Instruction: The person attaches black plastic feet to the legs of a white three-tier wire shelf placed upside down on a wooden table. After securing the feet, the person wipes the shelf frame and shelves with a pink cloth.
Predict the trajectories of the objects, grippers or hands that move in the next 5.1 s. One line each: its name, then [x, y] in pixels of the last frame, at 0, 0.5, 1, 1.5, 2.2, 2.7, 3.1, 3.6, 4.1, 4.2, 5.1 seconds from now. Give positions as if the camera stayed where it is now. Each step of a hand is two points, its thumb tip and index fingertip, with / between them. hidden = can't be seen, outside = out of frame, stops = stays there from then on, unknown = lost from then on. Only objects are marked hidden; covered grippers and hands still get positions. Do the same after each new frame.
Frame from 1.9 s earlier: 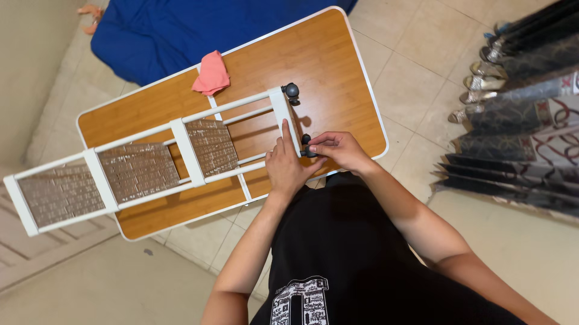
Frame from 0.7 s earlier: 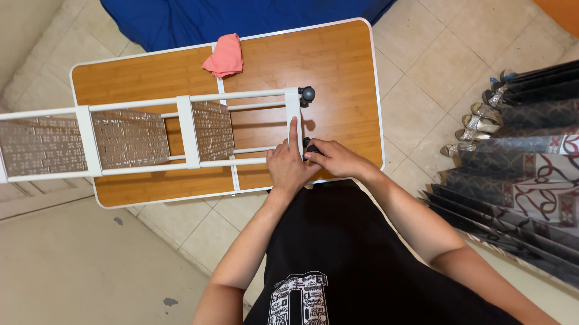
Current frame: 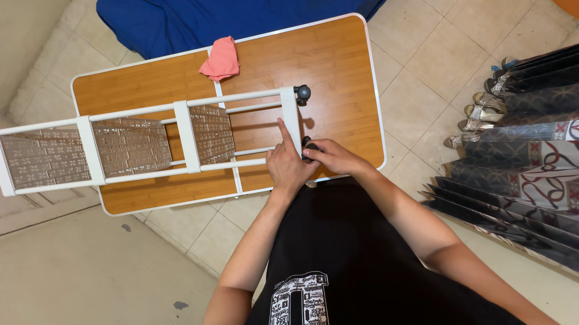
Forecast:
right hand: [304, 152]/[307, 158] [305, 148]/[309, 158] [304, 149]/[308, 157] [308, 147]/[306, 159] [312, 141]/[308, 158] [311, 147]/[306, 147] [309, 147]/[307, 149] [305, 151]/[307, 152] [308, 144]/[306, 154] [305, 141]/[308, 157] [306, 140]/[307, 157]

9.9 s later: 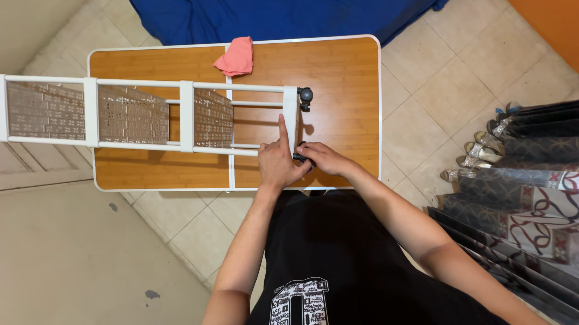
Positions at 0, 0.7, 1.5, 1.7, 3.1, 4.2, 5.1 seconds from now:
black caster wheel: [303, 158] [304, 157] [301, 150] [301, 151] [302, 150] [313, 146] [306, 145]
white three-tier shelf rack: [154, 116] [154, 115] [146, 115] [146, 115] [144, 113] [141, 109] [151, 107]
left hand: [309, 162]/[278, 115] [311, 160]/[279, 111] [309, 155]/[276, 108] [310, 156]/[275, 109] [303, 156]/[275, 105] [289, 156]/[281, 119] [299, 161]/[286, 106]
right hand: [299, 149]/[299, 160] [302, 145]/[305, 165] [303, 139]/[295, 148] [302, 140]/[294, 148] [298, 158]/[299, 143] [303, 147]/[309, 141] [298, 147]/[298, 145]

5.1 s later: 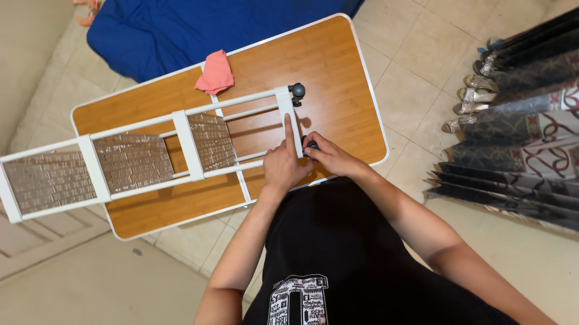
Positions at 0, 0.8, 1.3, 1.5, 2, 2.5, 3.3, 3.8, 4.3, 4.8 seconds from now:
white three-tier shelf rack: [157, 154] [157, 153] [158, 152] [159, 149] [158, 150] [158, 152] [157, 150] [158, 150] [155, 142] [152, 142]
left hand: [309, 163]/[282, 115] [322, 155]/[281, 118] [317, 159]/[283, 116] [317, 158]/[283, 116] [315, 157]/[282, 117] [315, 156]/[284, 117] [317, 158]/[284, 116] [322, 162]/[282, 113] [300, 154]/[275, 130] [298, 158]/[286, 156]
right hand: [305, 150]/[304, 148] [312, 164]/[303, 150] [312, 156]/[306, 147] [314, 156]/[309, 147] [313, 158]/[305, 148] [309, 156]/[307, 148] [308, 156]/[305, 150] [308, 154]/[307, 156] [307, 143]/[304, 147] [299, 147]/[302, 145]

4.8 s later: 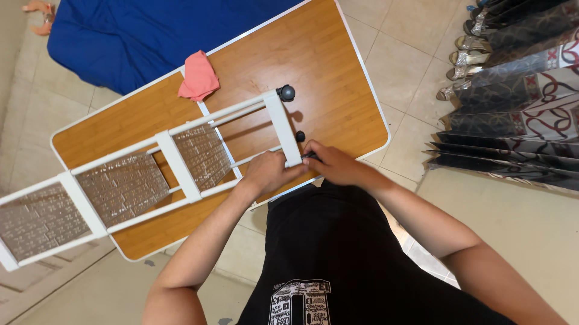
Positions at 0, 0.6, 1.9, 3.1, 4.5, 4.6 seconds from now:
white three-tier shelf rack: [147, 179] [149, 177] [151, 177] [142, 173] [164, 178] [164, 178]
right hand: [304, 160]/[306, 157] [305, 167]/[304, 157] [309, 169]/[311, 158] [304, 163]/[304, 151] [316, 155]/[321, 162] [316, 155]/[321, 163]

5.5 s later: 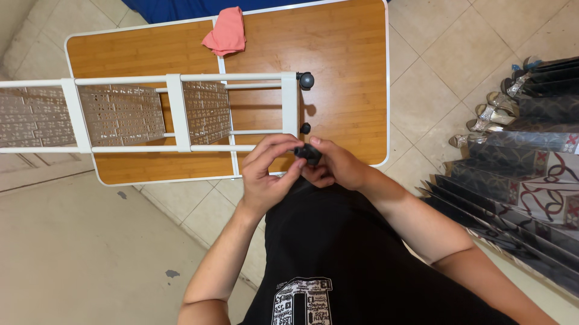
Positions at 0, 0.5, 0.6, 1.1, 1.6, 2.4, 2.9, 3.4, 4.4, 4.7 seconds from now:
black caster wheel: [308, 154] [291, 179] [288, 182] [291, 194] [289, 194] [293, 179] [300, 160] [328, 138] [314, 142] [312, 140]
white three-tier shelf rack: [147, 115] [147, 115] [147, 115] [147, 115] [147, 115] [147, 115] [147, 115] [147, 115] [159, 111] [158, 106]
left hand: [303, 159]/[299, 143] [301, 189]/[287, 170] [299, 192]/[284, 174] [300, 205]/[286, 190] [298, 204]/[286, 194] [297, 186]/[288, 175] [300, 172]/[296, 157] [309, 157]/[293, 103] [306, 146]/[290, 102] [305, 145]/[292, 100]
right hand: [314, 138]/[307, 165] [303, 183]/[306, 169] [300, 185]/[306, 173] [298, 197]/[307, 190] [298, 198]/[306, 190] [308, 183]/[310, 171] [311, 144]/[309, 143] [322, 142]/[325, 134] [311, 148]/[310, 139] [310, 146]/[310, 140]

